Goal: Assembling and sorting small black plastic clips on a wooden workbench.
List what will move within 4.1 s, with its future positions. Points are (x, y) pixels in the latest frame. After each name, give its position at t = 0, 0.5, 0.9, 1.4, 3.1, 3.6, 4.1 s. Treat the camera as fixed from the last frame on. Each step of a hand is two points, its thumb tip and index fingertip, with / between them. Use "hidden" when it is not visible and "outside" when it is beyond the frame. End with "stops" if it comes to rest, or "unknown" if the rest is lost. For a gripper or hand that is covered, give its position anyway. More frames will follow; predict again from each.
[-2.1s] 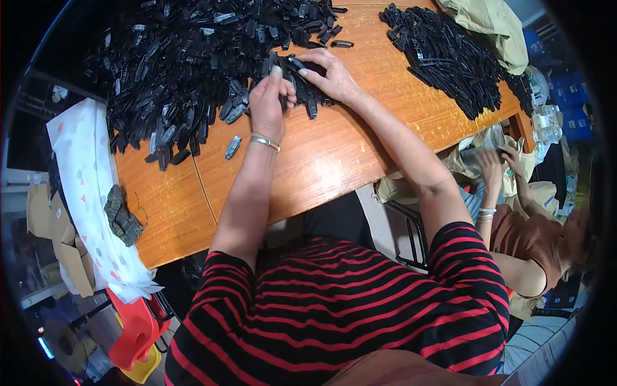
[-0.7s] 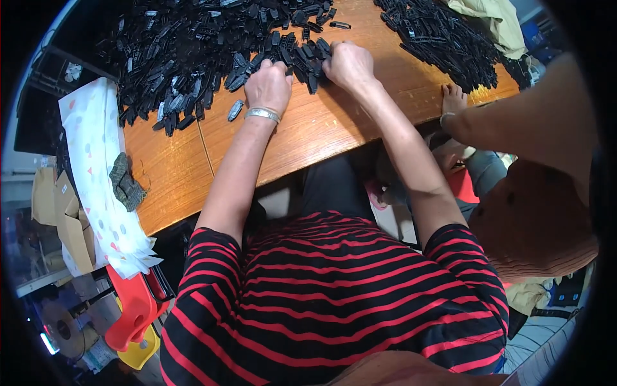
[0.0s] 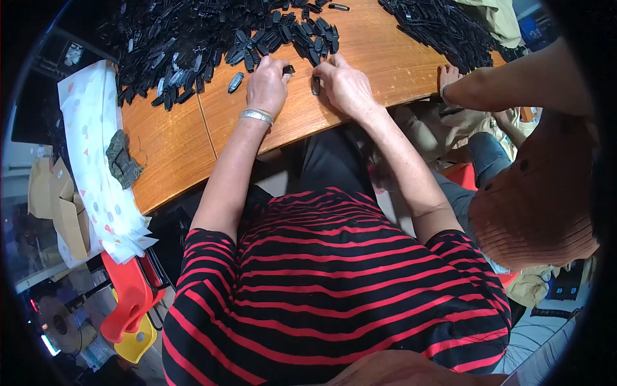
black oval clip shell: (287, 69) (292, 71) (299, 72) (292, 105) hidden hidden hidden
black clip insert: (315, 85) (307, 69) (311, 74) (296, 108) hidden hidden hidden
black oval clip shell: hidden hidden hidden hidden (273, 83) (283, 74) (294, 77)
black clip insert: hidden hidden hidden hidden hidden (337, 62) (316, 72)
left hand: (287, 73)/(285, 63) (292, 74)/(290, 63) (299, 77)/(297, 64) (289, 89)/(298, 93) (266, 79)/(264, 76) (287, 76)/(277, 72) (296, 80)/(292, 74)
right hand: (322, 81)/(319, 73) (310, 75)/(315, 65) (308, 81)/(313, 69) (285, 114)/(298, 91) (357, 27)/(361, 20) (344, 63)/(350, 58) (320, 82)/(325, 77)

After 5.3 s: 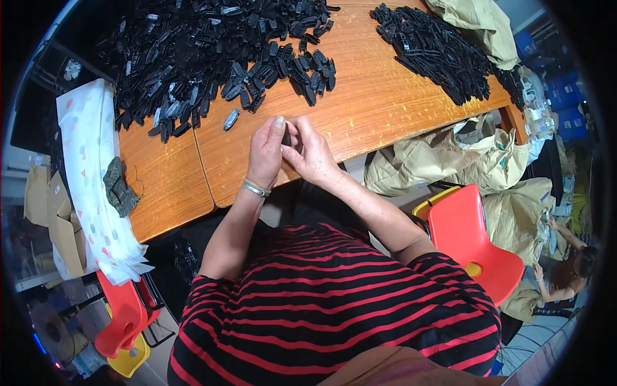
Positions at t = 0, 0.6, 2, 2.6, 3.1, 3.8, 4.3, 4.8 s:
black oval clip shell: hidden (259, 102) (278, 119) (276, 120) (279, 120) (282, 136) hidden hidden
black clip insert: hidden (311, 48) (290, 106) (291, 113) (288, 124) (284, 139) hidden hidden
left hand: (280, 117)/(293, 132) (263, 106)/(254, 100) (276, 118)/(272, 106) (271, 122)/(273, 115) (275, 125)/(275, 110) (275, 113)/(289, 125) (310, 103)/(308, 100) (281, 110)/(273, 102)
right hand: (280, 148)/(290, 127) (311, 57)/(315, 52) (295, 108)/(289, 102) (292, 120)/(293, 110) (288, 129)/(290, 119) (279, 151)/(285, 130) (338, 80)/(339, 74) (326, 36)/(322, 32)

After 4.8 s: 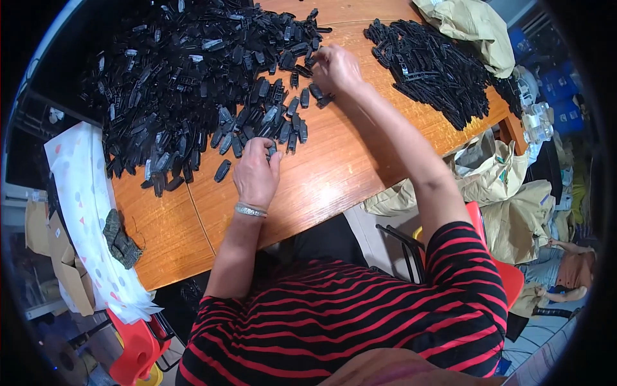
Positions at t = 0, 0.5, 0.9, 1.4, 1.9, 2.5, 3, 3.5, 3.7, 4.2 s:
black oval clip shell: (271, 152) (274, 157) (261, 149) (272, 145) (273, 160) (275, 173) (273, 213) hidden hidden hidden
black clip insert: hidden hidden (307, 97) (283, 147) (288, 162) (283, 177) (277, 214) hidden hidden hidden
left hand: (276, 153)/(267, 146) (280, 152)/(271, 152) (281, 142)/(275, 127) (273, 154)/(270, 136) (273, 169)/(269, 149) (280, 184)/(276, 160) (261, 205)/(278, 208) (173, 285)/(172, 281) (184, 255)/(182, 257) (313, 156)/(309, 155)
right hand: (319, 63)/(315, 59) (316, 54)/(310, 48) (307, 95)/(312, 87) (289, 160)/(284, 131) (291, 169)/(294, 153) (289, 187)/(291, 172) (268, 216)/(266, 184) (314, 147)/(317, 132) (307, 129)/(316, 113) (302, 92)/(303, 87)

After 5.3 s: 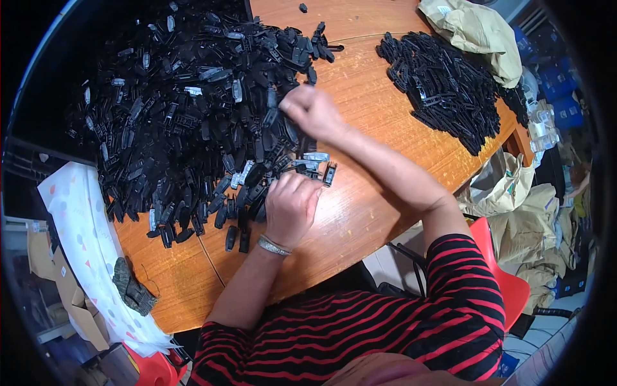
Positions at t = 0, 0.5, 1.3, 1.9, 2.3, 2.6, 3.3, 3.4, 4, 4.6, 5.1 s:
large heap of black plastic clips: (188, 121) (201, 126) (201, 126) (205, 127) (200, 143) (205, 133) (200, 134) (198, 129) (205, 121) stops
left hand: (318, 190)/(320, 186) (324, 197)/(327, 192) (331, 191)/(331, 188) (330, 196)/(330, 192) (332, 199)/(333, 194) (335, 196)/(334, 193) (335, 196)/(334, 193) (334, 196)/(334, 193) (332, 195)/(334, 192) (337, 196)/(336, 193) (336, 199)/(335, 194)
right hand: (289, 99)/(295, 99) (305, 23)/(309, 19) (240, 56)/(242, 45) (258, 16)/(266, 20) (263, 16)/(266, 20) (254, 21)/(258, 24) (263, 15)/(268, 18) (257, 18)/(261, 20) (232, 40)/(241, 36) (284, 13)/(292, 14) (301, 8)/(308, 7)

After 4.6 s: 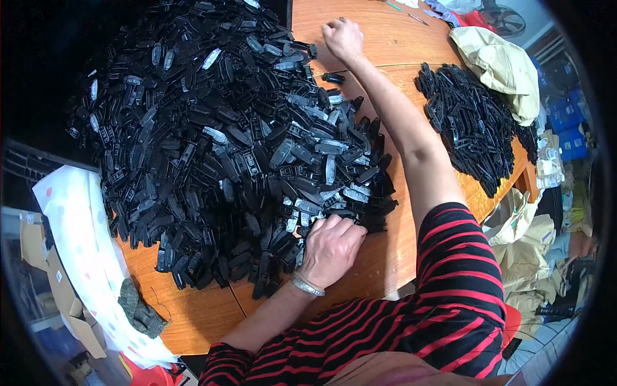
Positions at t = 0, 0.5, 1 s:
short black plastic clip: (339, 22) (340, 21) (320, 55)
right hand: (314, 26)/(321, 27) (329, 21)/(335, 20) (319, 57)/(319, 54)

